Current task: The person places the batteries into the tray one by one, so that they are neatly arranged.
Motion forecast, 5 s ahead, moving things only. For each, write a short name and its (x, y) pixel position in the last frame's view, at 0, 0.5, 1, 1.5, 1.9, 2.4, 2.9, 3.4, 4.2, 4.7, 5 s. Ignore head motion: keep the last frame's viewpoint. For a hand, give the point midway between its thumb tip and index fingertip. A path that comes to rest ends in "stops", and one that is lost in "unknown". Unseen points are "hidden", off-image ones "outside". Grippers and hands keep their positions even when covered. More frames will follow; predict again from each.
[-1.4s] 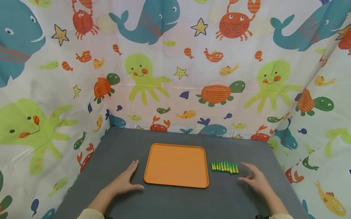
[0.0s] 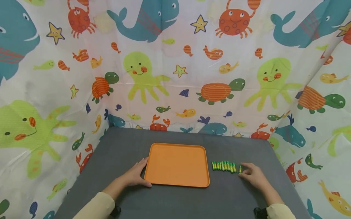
green and yellow battery: (240, 169) (239, 163) (230, 158) (218, 154) (206, 150) (197, 150) (188, 151) (180, 152) (168, 155) (163, 158) (160, 160)
right hand: (240, 169) (238, 162) (230, 157) (218, 154) (206, 150) (197, 150) (189, 151) (181, 152) (168, 155) (165, 157) (162, 159)

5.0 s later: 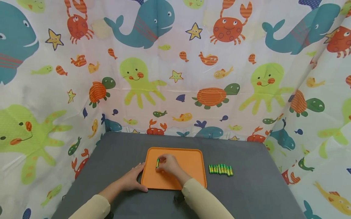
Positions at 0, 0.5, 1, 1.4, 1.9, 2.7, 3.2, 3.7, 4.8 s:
right hand: (159, 163) (158, 166) (158, 163) (159, 159) (169, 156) (188, 155) (201, 155) (213, 154) (231, 166)

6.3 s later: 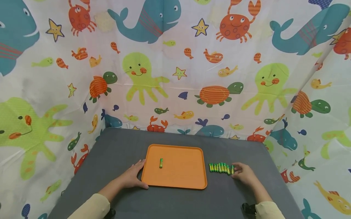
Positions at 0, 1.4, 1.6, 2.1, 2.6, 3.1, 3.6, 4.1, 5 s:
green and yellow battery: (233, 170) (230, 161) (227, 159) (219, 157) (210, 156) (201, 155) (195, 154) (187, 154) (172, 156)
right hand: (232, 170) (230, 161) (227, 159) (218, 156) (210, 155) (202, 155) (196, 154) (188, 153) (173, 156)

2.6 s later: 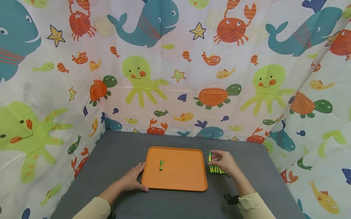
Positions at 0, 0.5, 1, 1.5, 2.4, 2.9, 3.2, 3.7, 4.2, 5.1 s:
green and yellow battery: (210, 157) (201, 157) (195, 156) (187, 155) (172, 158) (165, 162) (165, 164) stops
right hand: (209, 156) (202, 156) (195, 155) (187, 155) (173, 157) (167, 162) (166, 164) (164, 165) (166, 164) (167, 159)

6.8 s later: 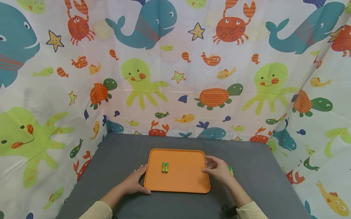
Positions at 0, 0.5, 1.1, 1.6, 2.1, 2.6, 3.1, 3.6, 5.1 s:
green and yellow battery: (231, 171) (232, 172) (233, 173) (234, 174) (233, 172) (227, 163) (213, 161) (190, 169) (169, 168)
right hand: (204, 162) (220, 163) (231, 171) (234, 174) (233, 171) (226, 162) (212, 162) (191, 169) (171, 168)

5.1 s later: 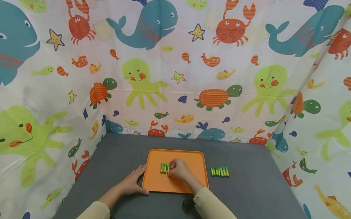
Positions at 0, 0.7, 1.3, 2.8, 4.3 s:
right hand: (170, 168) (169, 168) (172, 165) (205, 162) (226, 173)

